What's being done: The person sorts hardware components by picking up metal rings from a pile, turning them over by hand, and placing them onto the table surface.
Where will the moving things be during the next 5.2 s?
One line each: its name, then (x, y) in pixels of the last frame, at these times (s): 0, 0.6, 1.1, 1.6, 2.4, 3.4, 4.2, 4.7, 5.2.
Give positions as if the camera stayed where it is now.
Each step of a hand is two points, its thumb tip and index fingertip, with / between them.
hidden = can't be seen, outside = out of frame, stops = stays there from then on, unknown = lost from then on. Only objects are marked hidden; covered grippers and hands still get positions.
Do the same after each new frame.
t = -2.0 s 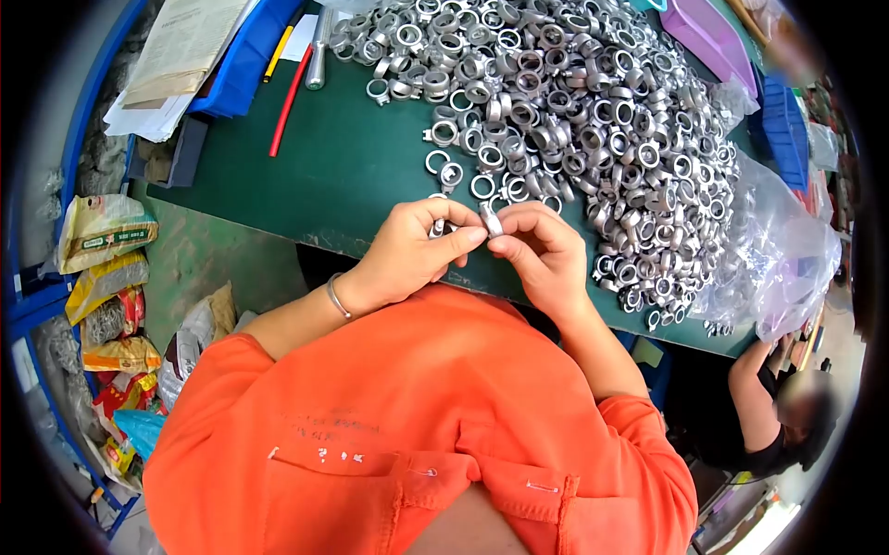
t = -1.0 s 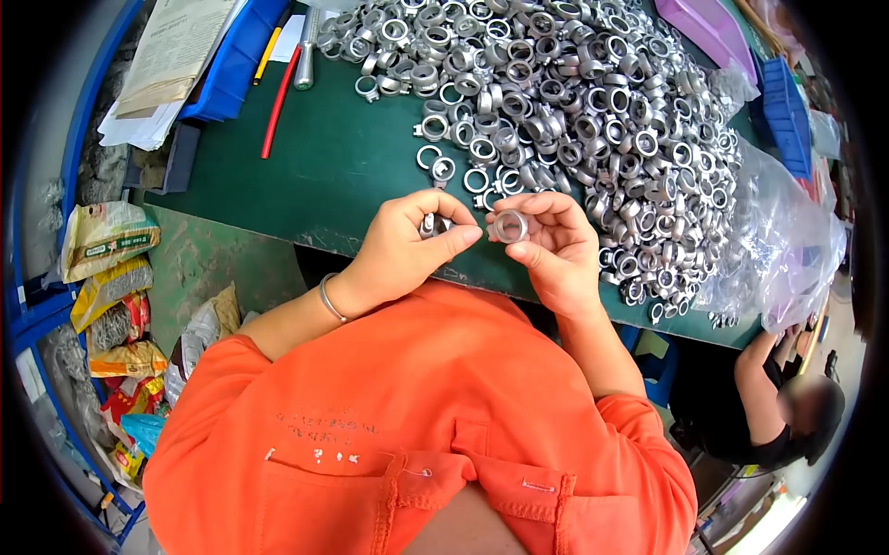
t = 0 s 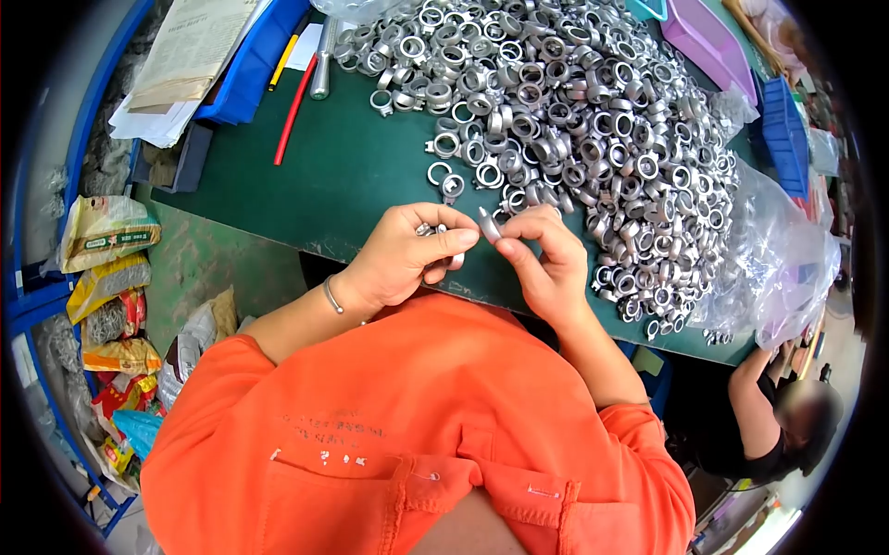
silver metal ring: (456, 259) (457, 279) (459, 295) hidden hidden hidden hidden hidden hidden
small bunch of metal rings: (431, 232) (437, 246) (435, 295) (427, 320) hidden hidden hidden hidden hidden
silver metal ring: (489, 226) (493, 239) (511, 264) (450, 322) hidden hidden hidden hidden hidden
silver metal ring: hidden hidden (505, 227) (508, 235) (508, 298) (457, 313) (461, 301) (457, 283) (458, 283)
silver metal ring: hidden (518, 201) (518, 201) (518, 201) (518, 201) (518, 201) (503, 273) stops
left hand: (469, 233)/(471, 235) (479, 256)/(482, 247) (470, 265)/(483, 262) (456, 302)/(465, 305) (463, 350)/(465, 349) (463, 272)/(486, 292) (487, 279)/(492, 277) stops
right hand: (496, 244)/(503, 237) (504, 246)/(504, 235) (513, 285)/(529, 252) (512, 249)/(511, 240) (507, 314)/(533, 280) (522, 298)/(508, 294) (505, 297)/(539, 279) (506, 296)/(537, 278) (517, 289)/(536, 272)

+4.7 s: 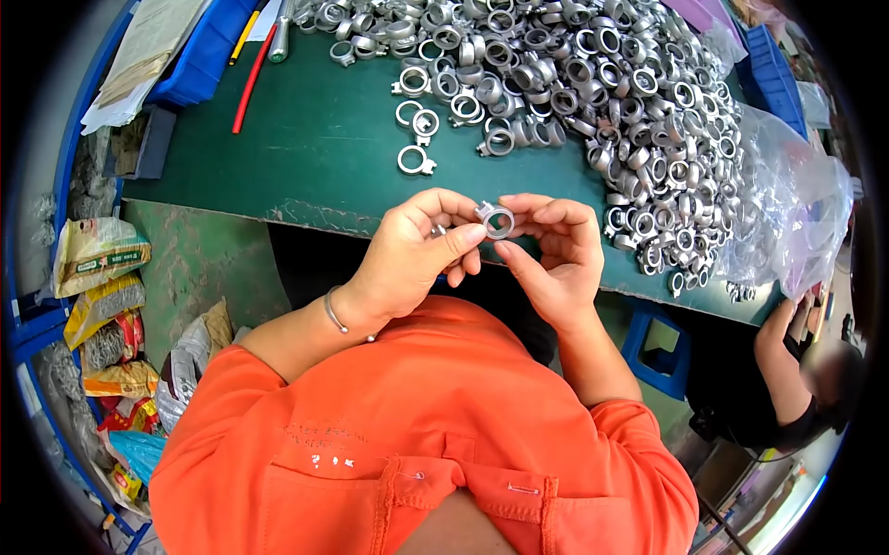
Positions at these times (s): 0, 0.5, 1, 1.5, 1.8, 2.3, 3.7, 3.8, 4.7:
silver metal ring: (439, 232) (441, 232) (441, 232) (438, 235) (438, 236) (400, 209) hidden hidden hidden
silver metal ring: (497, 222) (498, 221) (496, 222) (492, 223) (493, 224) (506, 194) hidden hidden hidden
left hand: (478, 223)/(481, 218) (479, 227)/(479, 214) (481, 229)/(473, 225) (483, 230)/(471, 216) (484, 231)/(471, 219) (447, 198)/(436, 193) (402, 166)/(408, 165) stops
right hand: (503, 244)/(538, 212) (516, 233)/(537, 208) (515, 234)/(536, 211) (503, 233)/(501, 212) (503, 233)/(502, 212) (507, 188)/(493, 178) (422, 157)/(405, 131) (421, 158)/(404, 132) (422, 135)/(410, 123)

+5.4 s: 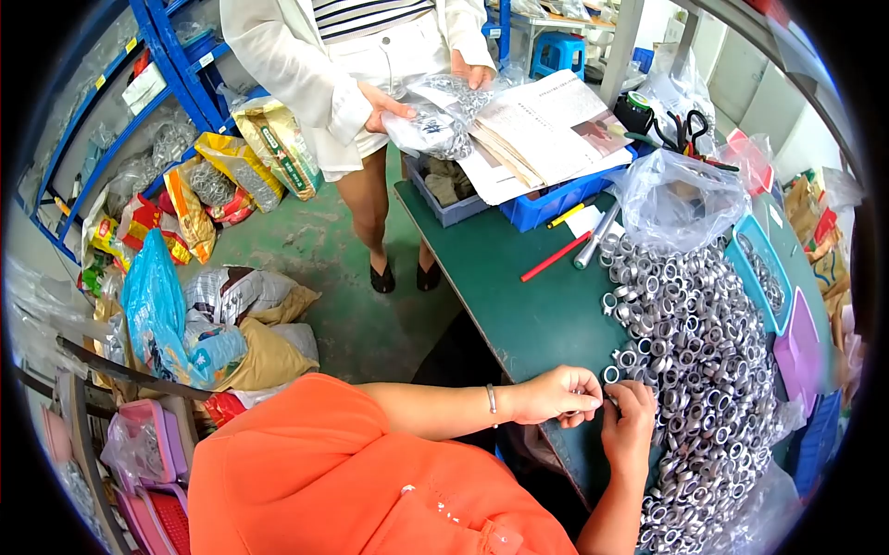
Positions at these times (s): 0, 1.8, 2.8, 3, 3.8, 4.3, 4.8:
silver metal ring: hidden hidden hidden hidden (582, 401) (592, 408) (579, 426)
right hand: (612, 402)/(612, 391) (597, 409)/(603, 401) (592, 401)/(597, 385) (596, 412)/(604, 406) (604, 442)/(609, 434) stops

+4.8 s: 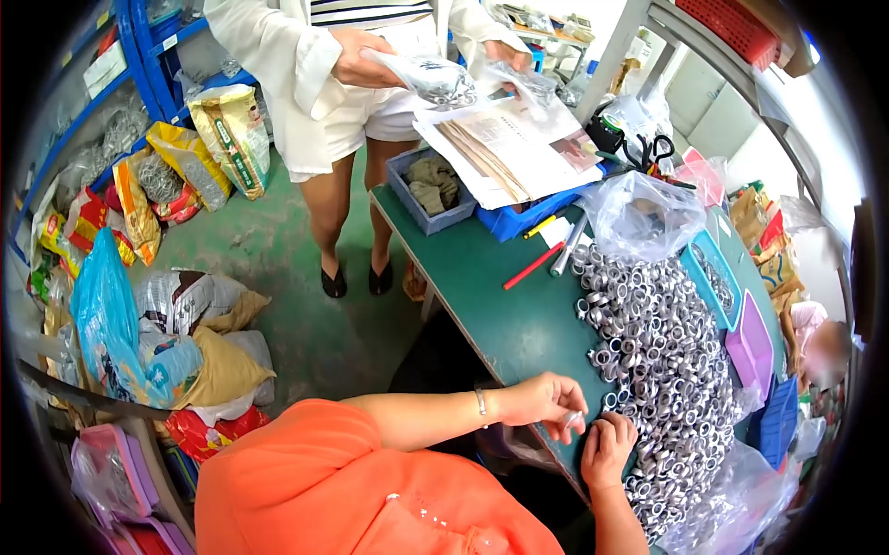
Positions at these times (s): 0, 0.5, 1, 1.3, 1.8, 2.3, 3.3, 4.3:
left hand: (575, 416)/(580, 412) (538, 436)/(553, 427) (512, 433)/(525, 426) (510, 434)/(523, 426) (528, 476)/(535, 469) (591, 363)/(616, 340) (613, 345)/(611, 340) (593, 411)/(597, 407)

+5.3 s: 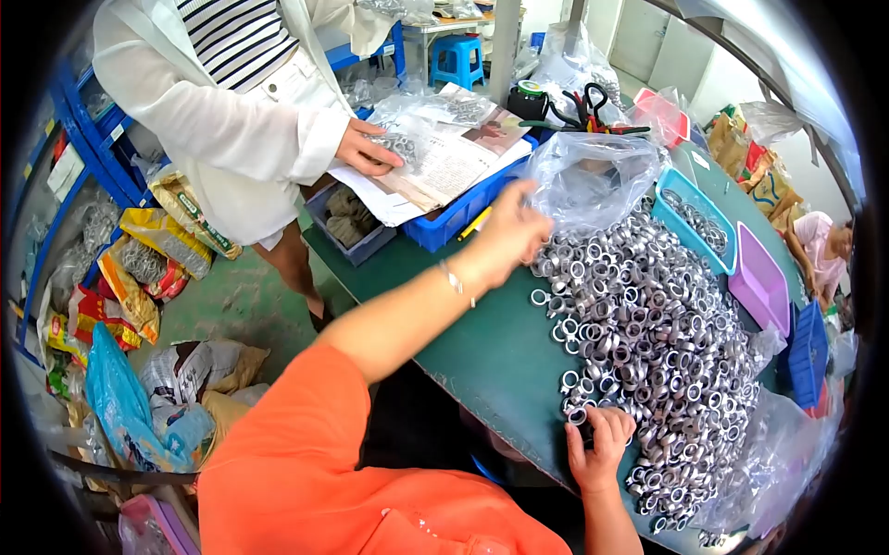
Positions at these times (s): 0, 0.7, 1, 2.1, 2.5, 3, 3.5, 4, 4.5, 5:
silver metal ring: (578, 415) (578, 422) (580, 418) (625, 367) hidden hidden hidden hidden hidden hidden
silver metal ring: hidden hidden hidden (589, 446) (589, 446) (589, 446) (589, 446) (589, 446) (589, 446) (561, 469)
left hand: (547, 225)/(533, 185) (529, 374)/(536, 344) (527, 372)/(536, 344) (528, 371)/(537, 347) (526, 364)/(531, 346) (527, 368)/(534, 351) (532, 378)/(539, 357) (556, 451)/(582, 421) (554, 441)/(560, 433) (553, 472)/(572, 460)
right hand: (570, 427)/(589, 410) (571, 429)/(589, 414) (572, 428)/(591, 415) (633, 360)/(629, 347) (729, 258)/(730, 247) (565, 438)/(572, 408) (591, 442)/(598, 428) (575, 457)/(585, 441) (601, 468)/(612, 458) (570, 475)/(571, 472)

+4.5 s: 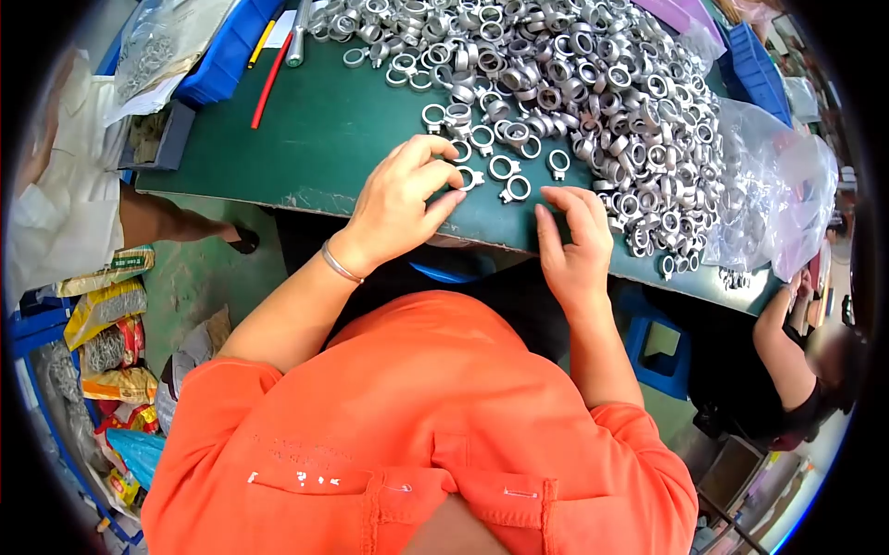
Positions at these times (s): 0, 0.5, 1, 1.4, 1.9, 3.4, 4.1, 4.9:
silver metal ring: (517, 187) (491, 232) (481, 235) (477, 239) (487, 253) (457, 218) (461, 237) (442, 264)
left hand: (456, 198)/(455, 184) (473, 238)/(486, 210) (457, 231)/(459, 215) (462, 255)/(463, 248) (465, 260)/(469, 250) (435, 220)/(446, 202) (448, 245)/(451, 244) (441, 225)/(456, 225)
right hand: (544, 209)/(549, 190) (502, 234)/(501, 229) (486, 254)/(488, 242) (494, 242)/(493, 228) (497, 241)/(479, 229) (452, 238)/(462, 214) (462, 258)/(469, 241) (473, 261)/(461, 249)

